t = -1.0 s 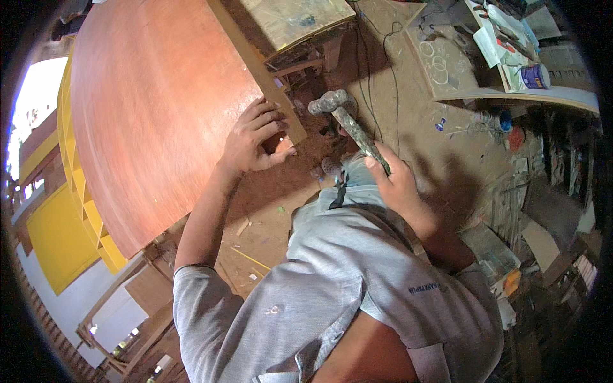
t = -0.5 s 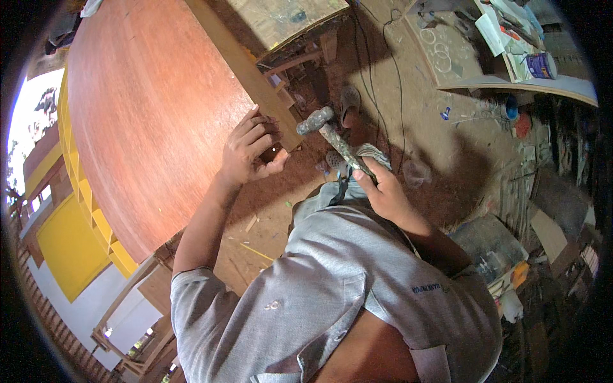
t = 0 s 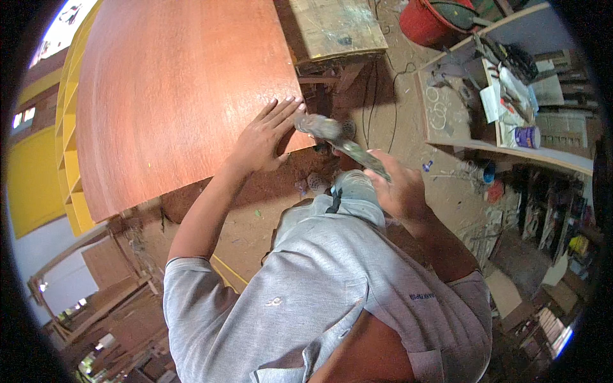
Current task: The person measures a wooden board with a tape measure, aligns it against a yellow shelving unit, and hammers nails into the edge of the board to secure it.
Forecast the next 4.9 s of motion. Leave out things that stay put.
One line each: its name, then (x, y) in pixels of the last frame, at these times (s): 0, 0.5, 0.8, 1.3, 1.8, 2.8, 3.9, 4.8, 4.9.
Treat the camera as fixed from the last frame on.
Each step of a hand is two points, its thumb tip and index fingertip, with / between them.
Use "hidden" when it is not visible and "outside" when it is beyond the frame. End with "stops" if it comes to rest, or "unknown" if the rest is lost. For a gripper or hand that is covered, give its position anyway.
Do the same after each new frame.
ball-peen hammer with worn handle: (347, 147) (354, 138) (336, 169) (378, 137) (344, 154) (338, 148) (367, 97) (336, 144) (360, 136)
left hand: (288, 152)/(304, 105) (290, 149)/(307, 103) (288, 147)/(305, 103) (301, 149)/(313, 131) (305, 152)/(303, 103) unknown
right hand: (365, 174)/(369, 149) (383, 172)/(390, 152) (367, 188)/(373, 161) (377, 168)/(368, 165) (362, 179)/(364, 153) (365, 163)/(362, 140) (389, 117)/(384, 106) (341, 170)/(339, 152) (358, 161)/(349, 152)

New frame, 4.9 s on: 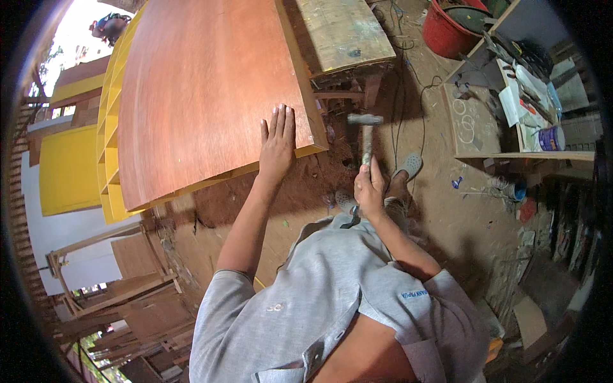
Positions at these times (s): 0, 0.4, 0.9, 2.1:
ball-peen hammer with worn handle: (367, 141) (338, 158) (374, 144) (401, 41)
left hand: (287, 136)/(287, 108) (284, 137)/(286, 107) (311, 163)/(297, 154) (239, 48)/(237, 49)
right hand: (364, 165)/(358, 157) (342, 178)/(346, 166) (373, 167)/(375, 157) (413, 54)/(410, 48)

